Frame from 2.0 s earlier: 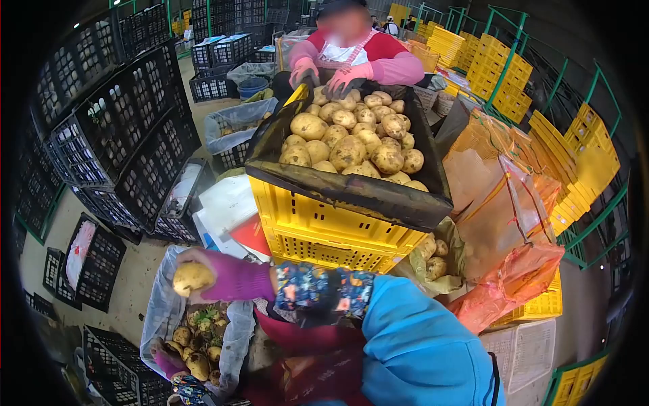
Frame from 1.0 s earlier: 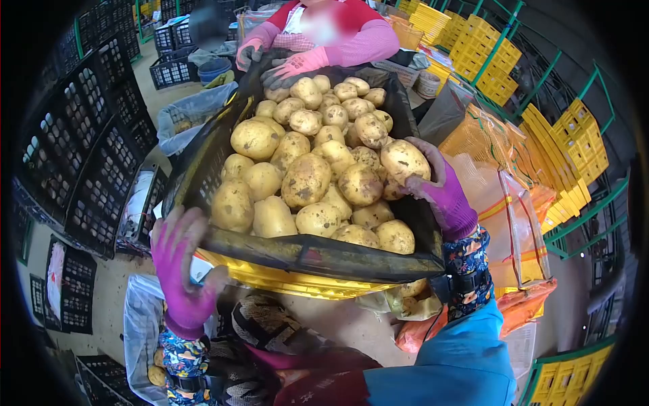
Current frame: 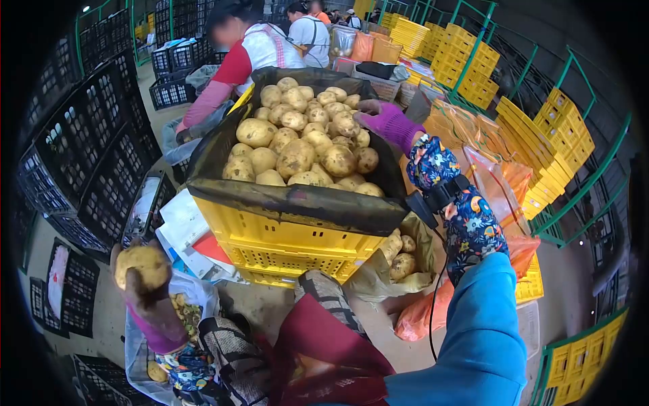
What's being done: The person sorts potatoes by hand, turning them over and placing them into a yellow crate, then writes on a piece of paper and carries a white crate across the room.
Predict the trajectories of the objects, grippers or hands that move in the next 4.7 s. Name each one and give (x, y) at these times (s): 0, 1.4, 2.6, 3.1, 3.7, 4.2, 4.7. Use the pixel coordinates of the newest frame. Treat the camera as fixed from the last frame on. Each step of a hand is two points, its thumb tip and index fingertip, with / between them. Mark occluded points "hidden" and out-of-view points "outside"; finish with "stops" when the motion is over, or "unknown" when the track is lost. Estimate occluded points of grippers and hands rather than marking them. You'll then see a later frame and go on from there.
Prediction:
large yellow potato: (142, 267) (451, 203) hidden hidden hidden hidden hidden
left hand: (127, 274)/(124, 248) (360, 107)/(352, 97) (344, 131)/(339, 103) (362, 140)/(361, 113) (400, 175)/(381, 158) (380, 178)/(356, 170) (372, 178)/(350, 173)
right hand: (353, 120)/(356, 108) (469, 198)/(442, 206) (351, 128)/(358, 116) (500, 135)/(491, 141) (443, 239)/(443, 243) (426, 229)/(428, 230) (427, 234)/(429, 234)

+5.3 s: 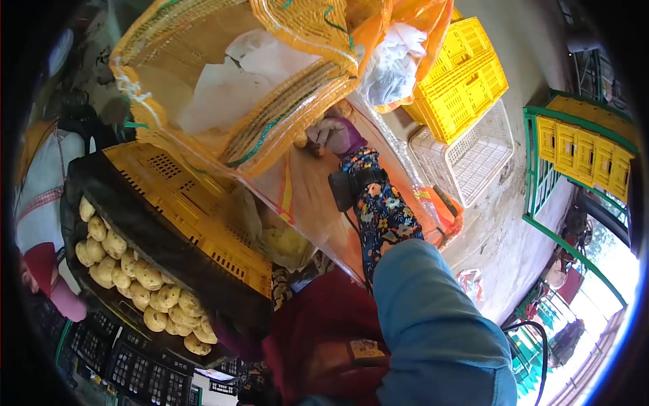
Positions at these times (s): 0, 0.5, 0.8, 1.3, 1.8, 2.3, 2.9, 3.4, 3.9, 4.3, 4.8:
dirt-spotted potato: hidden (360, 200) (242, 361) (208, 395) (224, 376) (212, 330) (210, 319) (210, 319) hidden hidden hidden
black crate liner: (231, 304) (231, 304) (231, 304) (231, 304) (231, 304) (231, 304) (239, 324) (238, 331) (209, 350) (191, 361) (201, 355)
left hand: (239, 325)/(218, 313) (237, 325)/(218, 313) (242, 360)/(216, 337) outside (216, 381)/(215, 363) (184, 365)/(176, 359) (198, 355)/(199, 351) (216, 371)/(209, 365) (198, 377)/(195, 365) (211, 372)/(193, 373) (217, 365)/(206, 367)
right hand: (328, 113)/(312, 110) (396, 197)/(336, 213) (267, 386)/(234, 357) outside/(199, 382) (223, 394)/(201, 378) (214, 340)/(199, 334) (194, 329)/(188, 319) (233, 338)/(236, 327) (212, 383)/(197, 375) (215, 391)/(211, 383) (190, 403)/(188, 396)

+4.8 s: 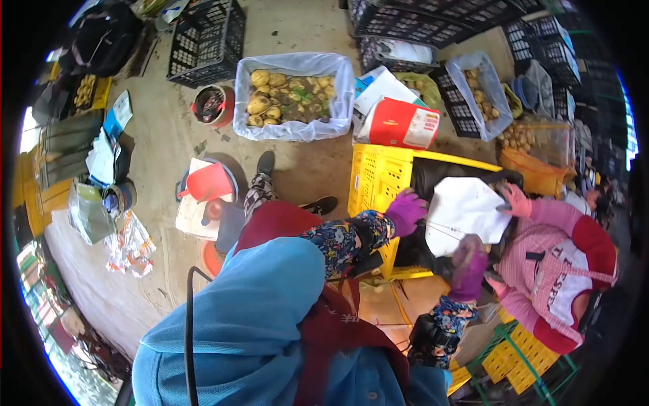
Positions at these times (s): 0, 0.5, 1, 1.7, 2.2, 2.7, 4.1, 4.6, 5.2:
black crate liner: (426, 208) (426, 238) stops
marker pen: hidden (198, 186) (212, 193) (284, 157) (469, 259) (464, 231) (462, 211) (325, 114) (197, 88)
left hand: (416, 225)/(426, 214) (200, 192)/(195, 193) (205, 200)/(203, 199) (262, 170)/(267, 159) (442, 227)/(455, 219) (432, 224)/(438, 216) (434, 197)/(451, 187) (288, 132)/(287, 122) (198, 232)/(199, 235)
right hand: (465, 242)/(462, 243) (290, 160)/(295, 147) (273, 184)/(276, 179) (282, 141)/(272, 148) (477, 250)/(471, 245) (469, 222)/(466, 220) (470, 205)/(460, 202) (307, 98)/(294, 113) (189, 89)/(191, 89)

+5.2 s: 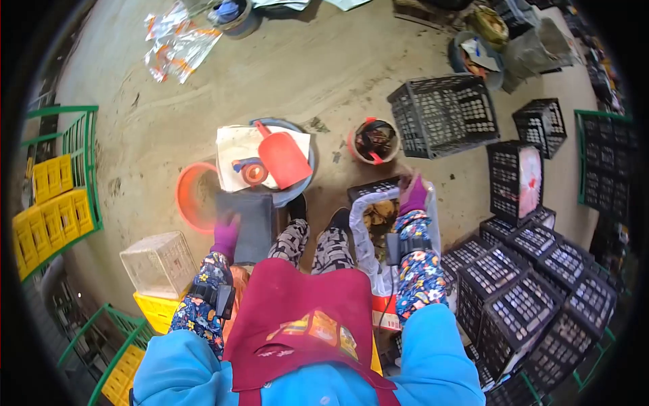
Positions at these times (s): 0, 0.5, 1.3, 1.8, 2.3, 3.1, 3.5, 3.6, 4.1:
blue basin holding paper, scoop and tape: (268, 160) (267, 162) (320, 142) (320, 142) (320, 142) (320, 142) (320, 142) (320, 142) hidden
orange plastic basin: (203, 198) (203, 198) (206, 183) (229, 142) (257, 113) (257, 113) (257, 113) (257, 113) hidden
small stool with gray cushion: (246, 225) (246, 225) (246, 225) (246, 225) (237, 218) (176, 111) stops
left hand: (238, 215)/(233, 208) (218, 166)/(218, 169) (230, 158)/(218, 164) (261, 137)/(256, 138) (226, 192)/(227, 190) (240, 327)/(240, 325) (261, 333)/(265, 331) (254, 330)/(256, 328) (271, 339)/(274, 340)
right hand: (410, 171)/(407, 165) (319, 163)/(327, 160) (374, 152)/(377, 150) (371, 182)/(374, 180) (378, 195)/(380, 192) (329, 87)/(331, 92) (203, 152)/(205, 146) (195, 174)/(199, 169) (163, 269)/(160, 262)

